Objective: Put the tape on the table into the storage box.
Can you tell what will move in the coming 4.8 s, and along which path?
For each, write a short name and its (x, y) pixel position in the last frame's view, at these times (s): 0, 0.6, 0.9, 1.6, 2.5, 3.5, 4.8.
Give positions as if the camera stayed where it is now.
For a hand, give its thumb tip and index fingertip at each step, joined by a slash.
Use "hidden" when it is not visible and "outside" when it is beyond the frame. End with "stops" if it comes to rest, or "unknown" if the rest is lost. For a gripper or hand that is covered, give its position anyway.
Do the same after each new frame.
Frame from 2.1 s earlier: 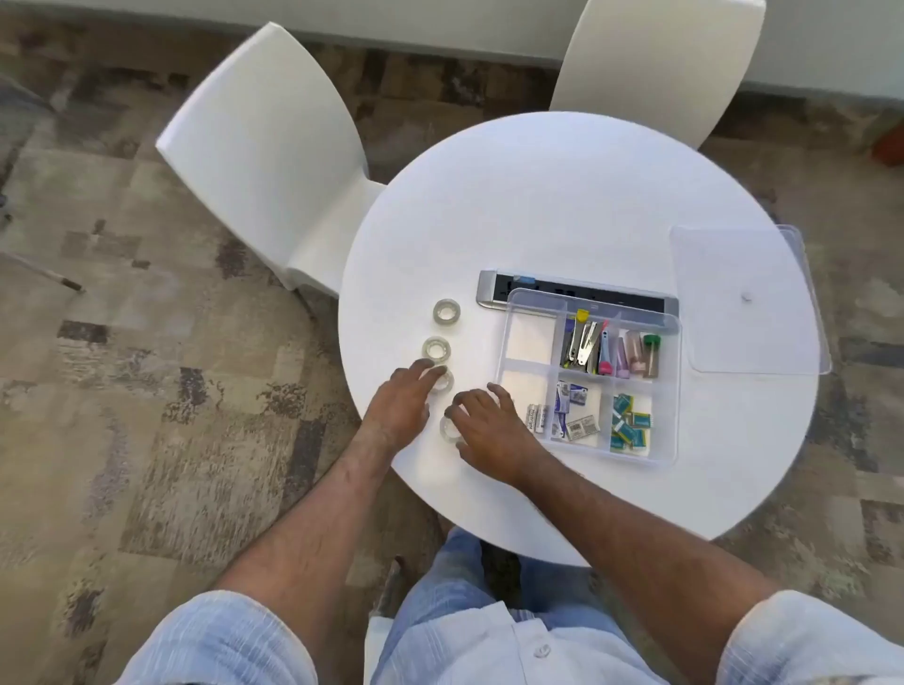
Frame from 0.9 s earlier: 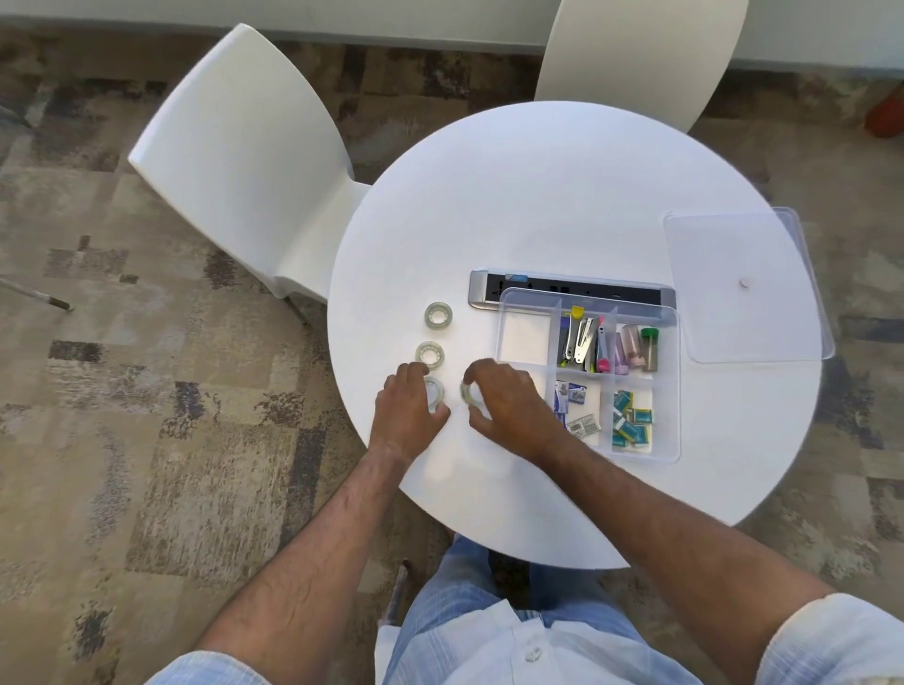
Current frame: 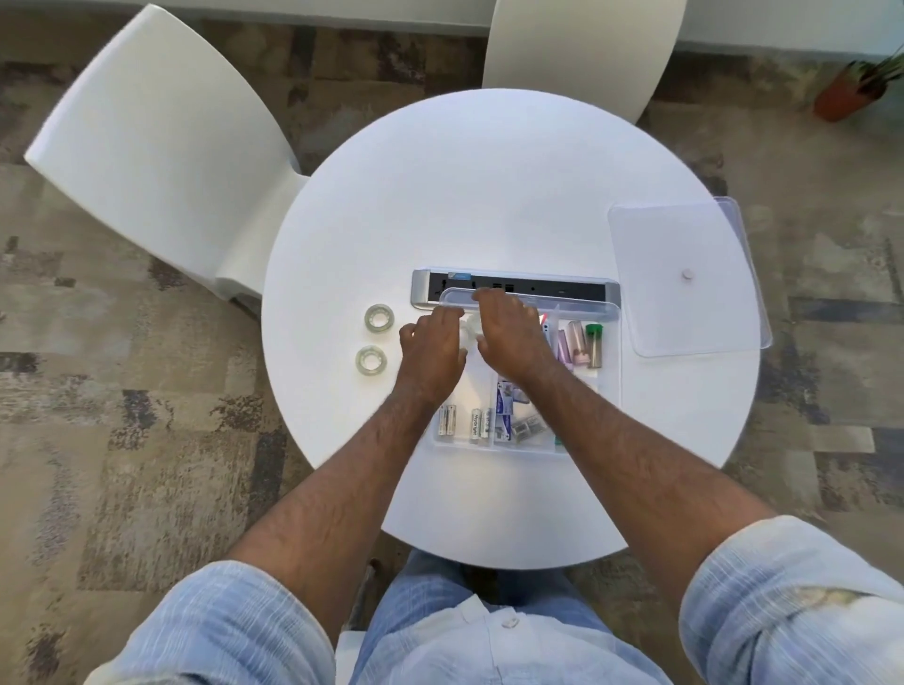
clear tape roll: (379, 318) (379, 318) (379, 318) hidden (466, 321) (479, 324) (471, 327)
clear tape roll: (370, 360) (376, 360) (372, 360) (378, 385) (446, 357) (460, 346) (460, 346)
left hand: (461, 350)/(457, 313) (387, 371)/(367, 351) (375, 371)/(351, 344) (361, 398)/(372, 369) (446, 380)/(438, 335) (402, 384)/(384, 357) (401, 373)/(371, 336)
right hand: (482, 341)/(480, 299) (441, 354)/(438, 323) (404, 348)/(393, 317) (411, 350)/(394, 354) (482, 343)/(476, 327) (490, 353)/(486, 340) (487, 347)/(472, 331)

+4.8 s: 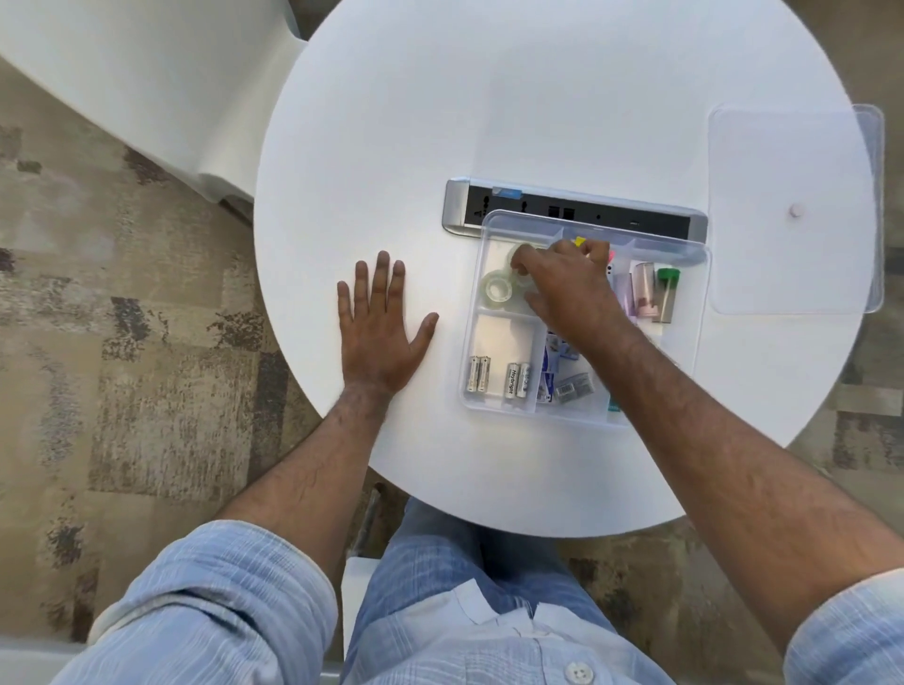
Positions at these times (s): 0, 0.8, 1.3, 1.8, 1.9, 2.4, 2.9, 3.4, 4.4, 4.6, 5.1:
right hand: (539, 291)/(523, 269) (536, 282)/(519, 260) (522, 278)/(515, 263) (502, 281)/(509, 268) (504, 285)/(511, 273) (502, 288)/(510, 275) (499, 290)/(507, 276) (500, 293)/(509, 275) (506, 292)/(518, 286) (502, 292)/(515, 287) (532, 272)/(528, 248)

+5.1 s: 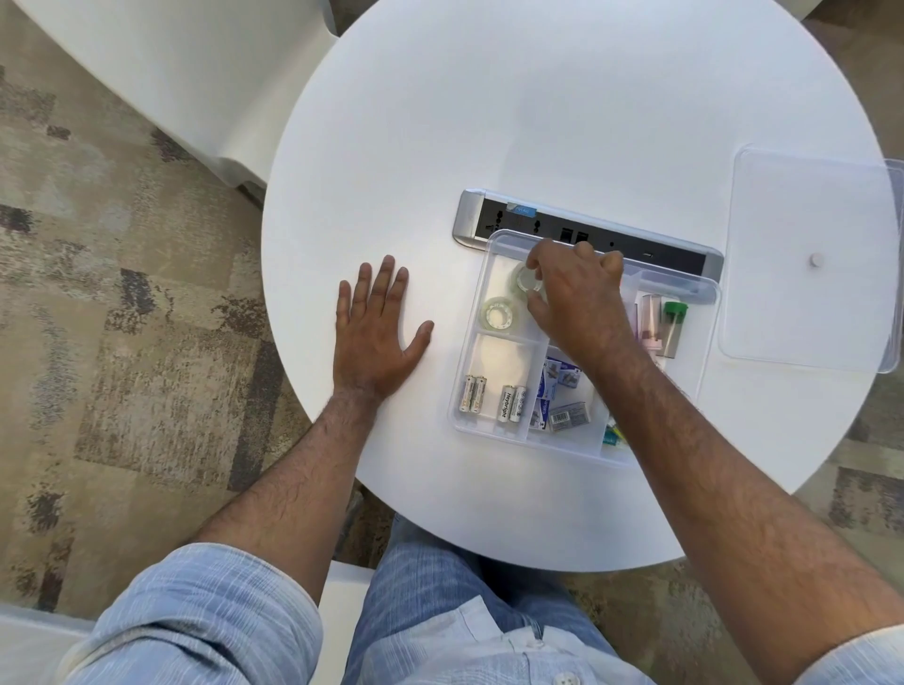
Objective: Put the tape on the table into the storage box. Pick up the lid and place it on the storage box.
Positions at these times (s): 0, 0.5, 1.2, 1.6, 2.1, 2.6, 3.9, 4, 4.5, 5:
clear tape roll: (524, 281) (518, 287) (508, 279) stops
translucent plastic lid: (816, 261) (816, 261) (816, 261) (816, 261) (816, 261) (816, 261) (816, 261) (816, 261) (822, 266) outside
left hand: (422, 321)/(395, 269) (420, 321)/(395, 270) (421, 321)/(395, 269) (422, 321)/(395, 270) (421, 321)/(396, 271) (416, 304)/(396, 263) (817, 220)/(831, 164) (814, 211)/(827, 153) (832, 179)/(825, 136) outside
right hand: (536, 293)/(535, 268) (543, 307)/(532, 281) (547, 301)/(516, 274) (549, 305)/(519, 266) (553, 295)/(523, 262) (587, 290)/(595, 269) (806, 381)/(815, 383) (806, 378)/(814, 379) (812, 370)/(815, 367) outside

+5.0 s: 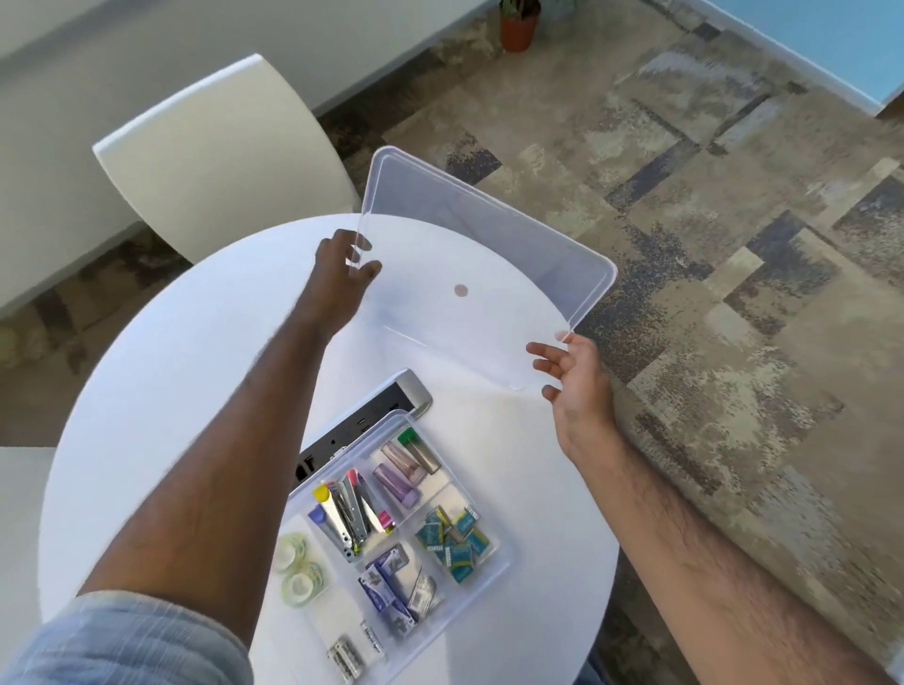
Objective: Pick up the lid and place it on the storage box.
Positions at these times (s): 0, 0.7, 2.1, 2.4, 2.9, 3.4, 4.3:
translucent plastic lid: (465, 287) (390, 470) (377, 557) (376, 549) (377, 546) (381, 559) (379, 562)
left hand: (373, 264)/(369, 252) (230, 517)/(216, 503) (263, 618)/(255, 598) (264, 609)/(254, 590) (269, 608)/(254, 588) (271, 615)/(248, 587) (304, 632)/(238, 555)
right hand: (568, 347)/(558, 337) (523, 444)/(518, 442) (449, 513)/(442, 480) (456, 500)/(449, 474) (459, 501)/(452, 479) (470, 520)/(466, 493) (423, 531)/(395, 429)

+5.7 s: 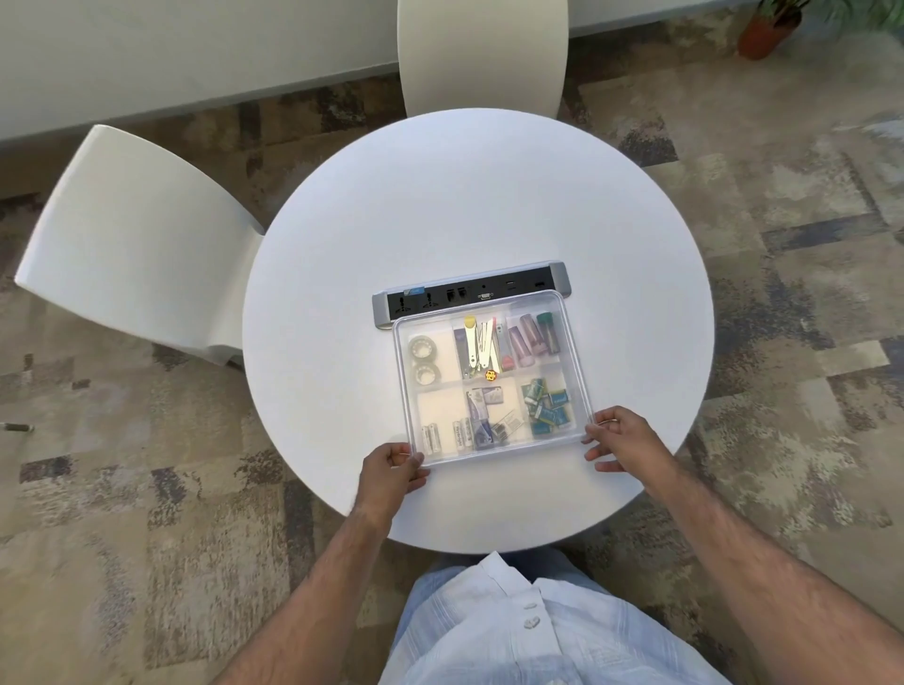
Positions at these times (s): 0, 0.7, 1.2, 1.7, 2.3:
left hand: (417, 457)/(414, 455) (404, 396)/(408, 391) (401, 379)/(405, 376) (394, 326)/(398, 331) (419, 438)/(410, 425)
right hand: (588, 428)/(592, 426) (572, 360)/(573, 360) (566, 348)/(571, 345) (560, 301)/(557, 299) (573, 388)/(579, 390)

